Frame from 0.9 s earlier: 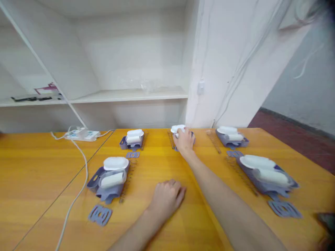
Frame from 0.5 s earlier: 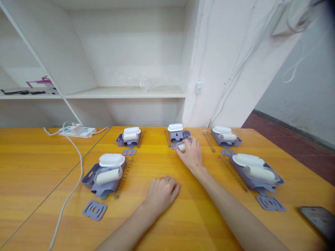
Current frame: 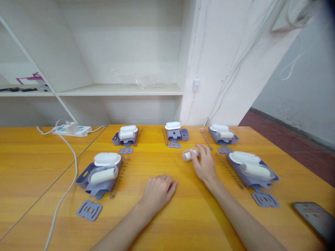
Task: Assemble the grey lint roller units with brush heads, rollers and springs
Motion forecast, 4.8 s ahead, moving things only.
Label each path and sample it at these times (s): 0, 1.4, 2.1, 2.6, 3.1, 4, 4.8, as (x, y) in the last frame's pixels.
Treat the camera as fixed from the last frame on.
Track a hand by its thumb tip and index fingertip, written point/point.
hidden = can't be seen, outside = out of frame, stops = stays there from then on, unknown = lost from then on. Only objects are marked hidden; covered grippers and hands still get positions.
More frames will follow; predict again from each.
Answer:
small white lint roller: (189, 155) (156, 160) (154, 160) (150, 157) (149, 158) (152, 157) (156, 162)
clear plastic roller cap: (188, 156) (156, 158) (155, 158) (150, 155) (149, 155) (152, 156) (157, 160)
white oval brush head: (173, 125) (170, 126) (173, 146) (198, 152) (202, 153) stops
grey lint roller body: (174, 135) (174, 135) (174, 135) (174, 135) (169, 131) (173, 156) (175, 163)
left hand: (175, 183)/(170, 187) (166, 172)/(162, 157) (166, 171)/(161, 156) (162, 167)/(156, 154) (161, 168)/(155, 155) (156, 166)/(157, 155) (159, 168)/(160, 158)
right hand: (193, 152)/(196, 146) (169, 129)/(172, 121) (174, 150)/(176, 143) (199, 154)/(202, 153) (175, 140)/(171, 133) (181, 162)/(176, 158) (172, 179)/(169, 167)

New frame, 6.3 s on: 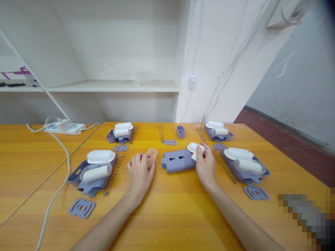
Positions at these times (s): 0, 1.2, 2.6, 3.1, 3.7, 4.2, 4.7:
small white lint roller: (198, 152) (184, 161) (182, 162) stops
clear plastic roller cap: (152, 155) (146, 154) (146, 154) (146, 154) (146, 153) (158, 154) (185, 151)
grey lint roller body: (178, 161) (171, 163) (169, 163) stops
left hand: (152, 162)/(150, 158) (169, 174)/(164, 158) (168, 173)/(164, 156) (168, 171)/(163, 156) (150, 166)/(153, 154) (157, 166)/(155, 153) (170, 175)/(166, 157)
right hand: (200, 146)/(200, 143) (184, 155)/(183, 152) (176, 173)/(180, 156) (175, 170)/(179, 155) (189, 157)/(189, 167) (185, 166)/(183, 156) (186, 158)/(191, 146)

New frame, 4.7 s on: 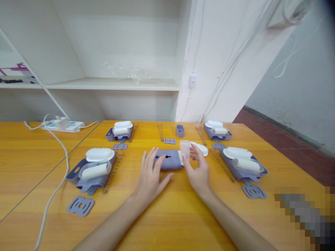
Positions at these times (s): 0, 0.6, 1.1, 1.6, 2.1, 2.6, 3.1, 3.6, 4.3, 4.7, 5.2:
small white lint roller: (181, 159) (181, 155) (182, 155) (181, 156) (182, 159) (181, 158) (183, 155) (188, 155) stops
clear plastic roller cap: (185, 150) (184, 154) (184, 155) (183, 156) (183, 159) (183, 157) (185, 155) (190, 156) stops
left hand: (169, 173)/(166, 156) (164, 167)/(156, 150) (165, 168)/(156, 150) (164, 168)/(156, 151) (165, 169)/(158, 153) (162, 167)/(162, 159) (161, 170)/(168, 163) (169, 179)/(168, 180) (170, 180)/(167, 183) stops
right hand: (186, 156)/(191, 145) (186, 156)/(186, 148) (183, 158)/(184, 148) (180, 161)/(184, 149) (174, 168)/(181, 151) (184, 158)/(182, 153) (185, 159)/(184, 152) (181, 164)/(183, 172) (190, 164)/(187, 159) (201, 153)/(200, 144) (198, 150)/(201, 146)

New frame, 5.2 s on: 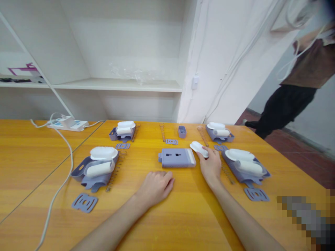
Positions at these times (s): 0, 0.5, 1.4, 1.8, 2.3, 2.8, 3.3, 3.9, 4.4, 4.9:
white oval brush head: (199, 149) (178, 153) (173, 153) (172, 153) (170, 154) (169, 156) (171, 158) (171, 158) (172, 156) (172, 153)
grey lint roller body: (175, 158) (172, 161) (173, 163) (172, 163) (172, 163) (170, 166) (171, 167) (171, 167) (172, 165) (172, 162)
left hand: (171, 180)/(168, 182) (165, 169)/(165, 167) (165, 168)/(166, 156) (165, 167)/(166, 157) (168, 167)/(161, 153) (169, 168)/(161, 154) (169, 171)/(161, 156) (169, 171)/(161, 160) (167, 168)/(163, 155) (163, 164)/(159, 153)
right hand: (200, 151)/(203, 147) (186, 160)/(184, 152) (182, 160)/(183, 144) (182, 159)/(179, 148) (182, 159)/(184, 148) (177, 164)/(177, 153) (176, 168)/(177, 154) (175, 172)/(178, 150) (176, 168)/(182, 146) (181, 161)/(184, 147)

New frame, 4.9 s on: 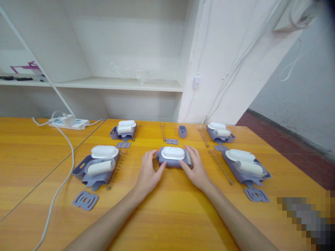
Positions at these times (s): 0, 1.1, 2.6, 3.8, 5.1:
grey slotted plastic plate: (172, 141) (172, 141) hidden (185, 144) (195, 157)
long metal coil spring: (163, 132) (163, 132) (163, 129) (177, 137) (190, 149)
left hand: (164, 163)/(160, 152) (159, 162)/(153, 172) (162, 163)/(156, 173) (170, 174)/(174, 165) (172, 174)/(170, 157)
right hand: (182, 161)/(184, 146) (193, 155)/(193, 160) (164, 139)/(163, 138) (181, 146)/(183, 148) (194, 158)/(195, 159)

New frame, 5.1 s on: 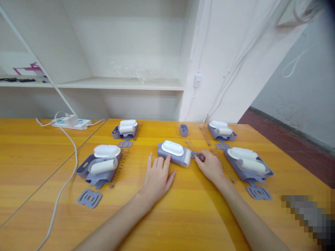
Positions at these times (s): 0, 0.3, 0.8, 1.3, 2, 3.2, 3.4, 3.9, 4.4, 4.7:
small white lint roller: (187, 158) (187, 157) (186, 154) (179, 146) stops
clear plastic roller cap: (188, 158) (189, 158) (188, 154) (182, 147) stops
white oval brush head: (173, 148) (172, 148) (170, 151) (165, 144) stops
grey lint roller body: (173, 157) (173, 157) (171, 159) (165, 152) stops
grey slotted plastic plate: (197, 155) (197, 156) (196, 158) (196, 167) (190, 178) (181, 178) (180, 174) (175, 170) (167, 160) (168, 159)
long metal coil spring: (192, 147) (191, 147) (189, 149) (191, 153) (197, 147) (199, 148) (200, 149) (202, 149) (195, 153) (189, 161)
left hand: (174, 172)/(172, 156) (166, 165)/(162, 150) (165, 163)/(160, 153) (157, 157)/(153, 147) (185, 200)/(191, 179) (180, 183)/(180, 179) (176, 178)/(178, 174) (172, 172)/(174, 164) (162, 162)/(169, 162) (170, 166)/(172, 163)
right hand: (196, 156)/(197, 157) (196, 157)/(197, 158) (194, 159)/(195, 160) (193, 160)/(195, 162) (194, 157)/(197, 147) (199, 152)/(202, 149) (200, 151)/(201, 149) (203, 151)/(205, 148) (197, 154)/(197, 153) (192, 159)/(192, 157)

